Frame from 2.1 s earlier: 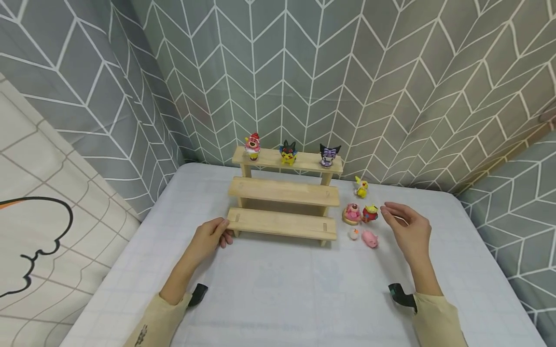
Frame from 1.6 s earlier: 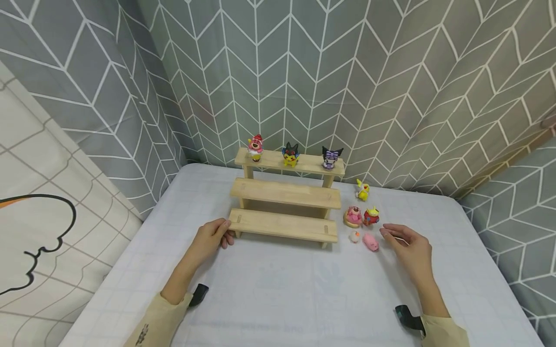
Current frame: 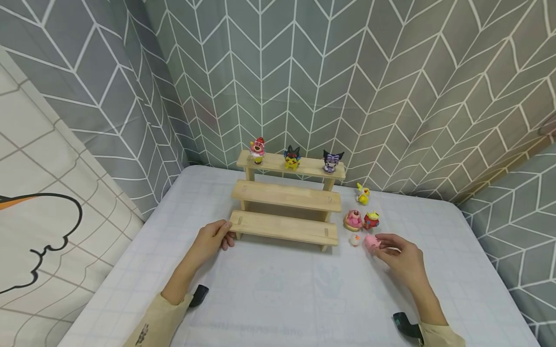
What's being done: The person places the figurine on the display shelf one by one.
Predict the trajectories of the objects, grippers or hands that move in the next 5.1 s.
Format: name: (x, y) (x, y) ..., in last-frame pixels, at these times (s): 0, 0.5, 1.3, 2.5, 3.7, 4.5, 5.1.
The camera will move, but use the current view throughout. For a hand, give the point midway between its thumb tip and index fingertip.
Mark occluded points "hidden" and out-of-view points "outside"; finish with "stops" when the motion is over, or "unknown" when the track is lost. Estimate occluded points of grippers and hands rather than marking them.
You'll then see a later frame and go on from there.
pink pig figurine: (372, 243) (372, 238) (363, 223) (309, 207) (267, 199) (257, 191) (255, 190)
right hand: (376, 245) (375, 242) (365, 225) (307, 208) (264, 200) (253, 191) (249, 190)

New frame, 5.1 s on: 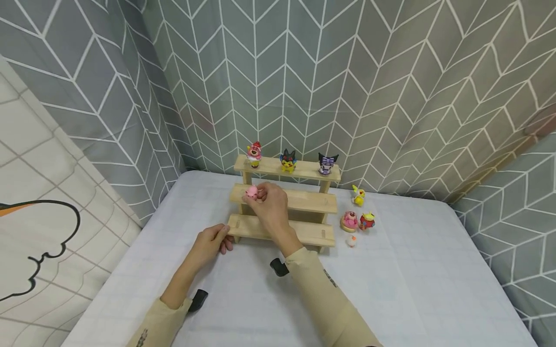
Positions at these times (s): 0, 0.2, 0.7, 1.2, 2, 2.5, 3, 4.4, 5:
green alien figurine in red costume: (367, 221) (367, 221) (367, 221) (367, 221) (367, 221) (367, 221) (367, 221) (371, 216) (367, 206)
right hand: (246, 194) (248, 195) (270, 199) (290, 207) (321, 211) (379, 204) (381, 209) (372, 216) (369, 208)

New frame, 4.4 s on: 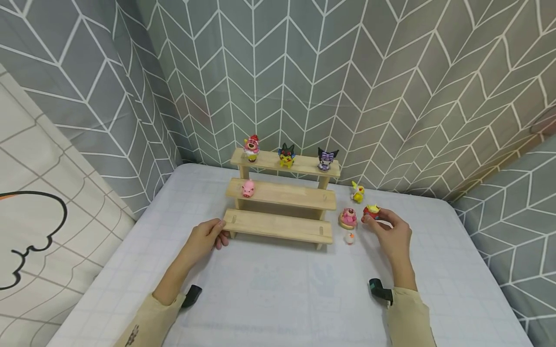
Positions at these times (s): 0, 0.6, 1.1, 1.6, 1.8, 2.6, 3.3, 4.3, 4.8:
green alien figurine in red costume: (371, 214) (367, 204) (357, 201) (345, 199) (336, 198) (308, 193) (291, 189) (284, 188) (283, 188)
right hand: (372, 214) (368, 205) (358, 203) (344, 201) (334, 199) (305, 197) (288, 191) (284, 191) (299, 196)

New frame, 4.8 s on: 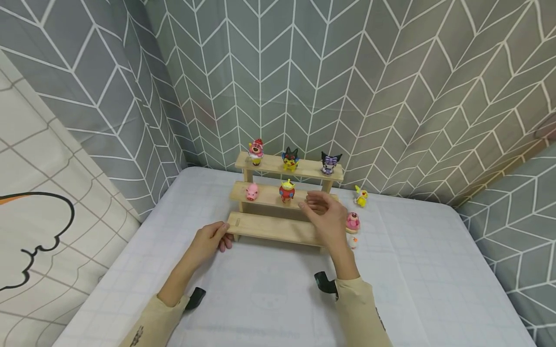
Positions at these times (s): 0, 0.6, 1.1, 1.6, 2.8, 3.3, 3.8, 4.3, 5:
right hand: (303, 199) (340, 205) (353, 204) (370, 206) (369, 197) (365, 196) (365, 198) (361, 202) (362, 205)

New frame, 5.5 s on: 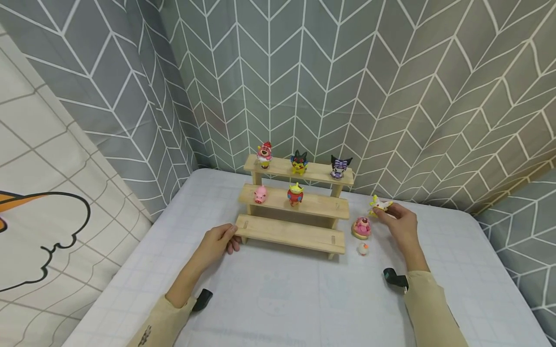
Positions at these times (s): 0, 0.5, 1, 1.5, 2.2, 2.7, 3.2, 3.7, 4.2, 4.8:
yellow Pikachu figurine with white hood: (380, 206) (380, 207) (377, 204) (372, 202) (354, 201) (338, 200) stops
right hand: (379, 208) (380, 208) (376, 206) (370, 204) (351, 205) (335, 203) (335, 202) (335, 202) (336, 204) (353, 204)

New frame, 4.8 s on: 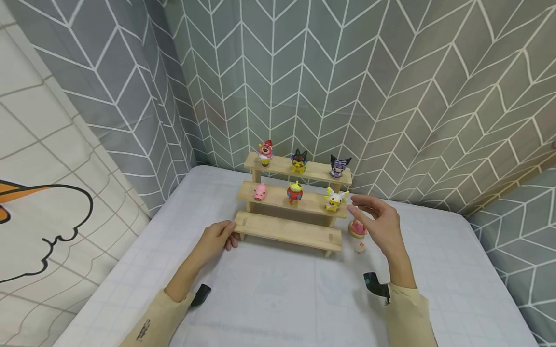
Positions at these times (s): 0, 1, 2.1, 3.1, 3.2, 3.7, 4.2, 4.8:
tiny white and orange figurine: (360, 246) (360, 246) (359, 250) (359, 245) (358, 242) (343, 237) (322, 231) (296, 228)
right hand: (351, 203) (367, 237) (359, 252) (359, 247) (358, 245) (342, 241) (320, 236) (292, 230)

